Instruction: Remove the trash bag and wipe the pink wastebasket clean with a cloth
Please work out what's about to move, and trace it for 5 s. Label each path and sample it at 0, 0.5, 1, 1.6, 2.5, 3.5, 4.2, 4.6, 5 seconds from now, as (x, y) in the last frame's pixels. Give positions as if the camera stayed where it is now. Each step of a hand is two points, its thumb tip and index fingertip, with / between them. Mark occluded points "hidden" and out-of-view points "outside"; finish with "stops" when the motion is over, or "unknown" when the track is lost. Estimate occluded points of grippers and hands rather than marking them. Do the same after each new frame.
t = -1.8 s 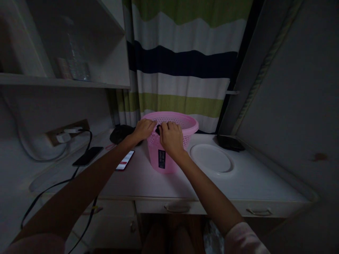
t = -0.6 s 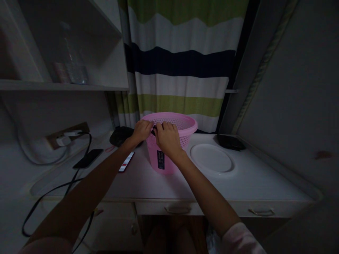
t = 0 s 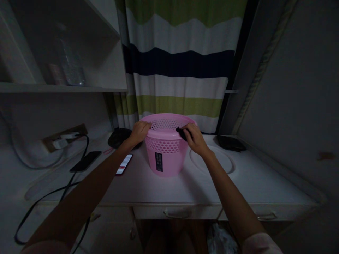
small black cloth: (181, 133) (173, 134) (163, 134) (178, 132) (173, 134) (170, 133) (158, 132) (171, 132) (167, 134)
right hand: (183, 130)/(180, 131) (172, 131)/(173, 132) (162, 134)/(164, 131) (180, 128)/(179, 133) (174, 131)/(171, 132) (168, 133)/(167, 132) (153, 136)/(154, 130) (170, 137)/(165, 133) (165, 137)/(160, 133)

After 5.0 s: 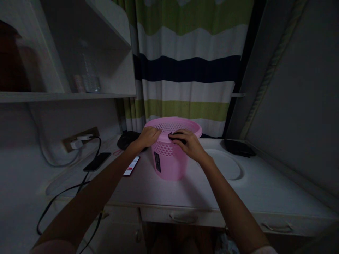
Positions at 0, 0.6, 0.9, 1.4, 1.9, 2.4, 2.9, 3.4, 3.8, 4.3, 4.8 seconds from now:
small black cloth: (175, 138) (187, 138) (188, 137) (169, 138) (194, 137) (167, 137) (189, 137) (178, 137) (174, 137) (192, 133) (167, 136)
right hand: (173, 141)/(168, 136) (180, 142)/(177, 136) (182, 143)/(178, 137) (163, 141)/(162, 135) (189, 141)/(185, 135) (163, 140)/(162, 135) (187, 135)/(183, 136) (177, 134)/(176, 136) (170, 135)/(172, 137) (191, 129)/(193, 137) (164, 138)/(164, 134)

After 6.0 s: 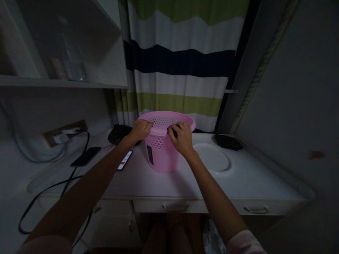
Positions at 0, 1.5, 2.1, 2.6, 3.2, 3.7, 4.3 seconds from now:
small black cloth: (172, 131) (163, 131) (186, 130) (163, 130) (188, 127) (165, 128) (179, 130)
right hand: (170, 129)/(169, 130) (161, 131)/(159, 129) (185, 130)/(178, 128) (162, 130)/(161, 128) (188, 127)/(182, 128) (164, 129)/(163, 129) (178, 130)/(173, 129)

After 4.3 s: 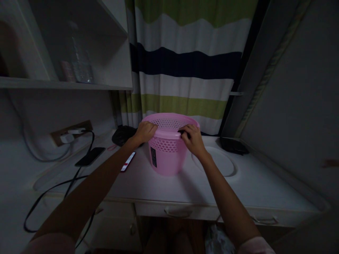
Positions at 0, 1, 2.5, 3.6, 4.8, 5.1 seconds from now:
small black cloth: (184, 133) (178, 132) (181, 132) (162, 134) (161, 134) (182, 135)
right hand: (182, 133)/(177, 132) (178, 133)/(174, 131) (182, 132)/(177, 132) (161, 135)/(158, 133) (160, 134)/(157, 132) (180, 135)/(175, 134)

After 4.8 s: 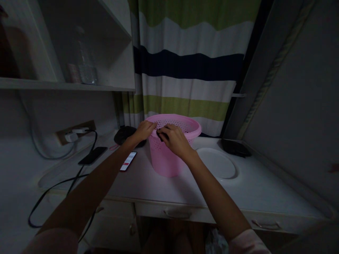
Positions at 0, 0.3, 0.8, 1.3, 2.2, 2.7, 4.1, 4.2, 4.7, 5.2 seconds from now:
small black cloth: (162, 135) (182, 136) (164, 135) (189, 136) (166, 136) (183, 134) (165, 133) (166, 132) (181, 135) (164, 133)
right hand: (160, 134)/(158, 133) (180, 136)/(175, 135) (163, 135)/(160, 133) (187, 134)/(181, 134) (166, 136)/(162, 134) (182, 135)/(184, 123) (160, 135)/(160, 130) (162, 137)/(159, 131) (178, 137)/(178, 126) (162, 133)/(159, 129)

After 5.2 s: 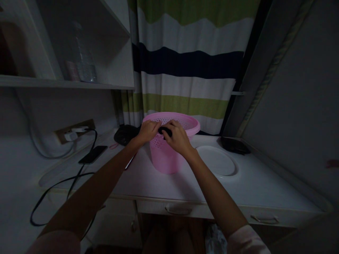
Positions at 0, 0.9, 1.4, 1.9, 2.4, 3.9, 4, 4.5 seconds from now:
small black cloth: (165, 131) (165, 130) (188, 134) (167, 130) (189, 135) (191, 134) (184, 134) (170, 134)
left hand: (161, 123)/(159, 130) (160, 123)/(159, 129) (161, 123)/(158, 131) (160, 123)/(159, 129) (160, 123)/(158, 131) (159, 121)/(154, 129) (158, 121)/(153, 129) (156, 123)/(148, 129)
right hand: (163, 131)/(160, 127) (163, 132)/(159, 125) (183, 136)/(180, 131) (164, 130)/(159, 128) (184, 135)/(178, 132) (187, 135)/(183, 132) (180, 135)/(175, 132) (168, 135)/(162, 132)

